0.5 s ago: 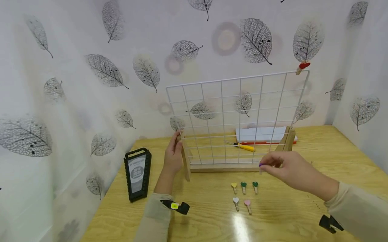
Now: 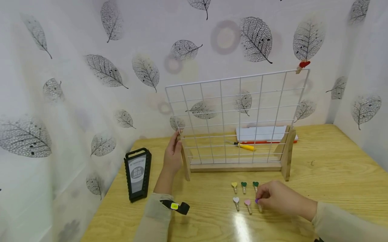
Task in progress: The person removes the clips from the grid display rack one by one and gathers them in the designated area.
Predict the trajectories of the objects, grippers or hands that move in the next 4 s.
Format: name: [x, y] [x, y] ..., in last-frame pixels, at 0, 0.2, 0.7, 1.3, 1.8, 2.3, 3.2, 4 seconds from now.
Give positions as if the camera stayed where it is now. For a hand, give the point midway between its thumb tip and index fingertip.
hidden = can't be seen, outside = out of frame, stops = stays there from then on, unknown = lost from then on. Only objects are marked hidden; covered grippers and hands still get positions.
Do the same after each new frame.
red heart clip: [303, 67] [303, 67] [303, 67] [303, 67] [300, 67] [301, 67] [272, 125] [240, 223]
right hand: [257, 204] [255, 207] [257, 184] [304, 80] [301, 62] [303, 65] [274, 124] [238, 221]

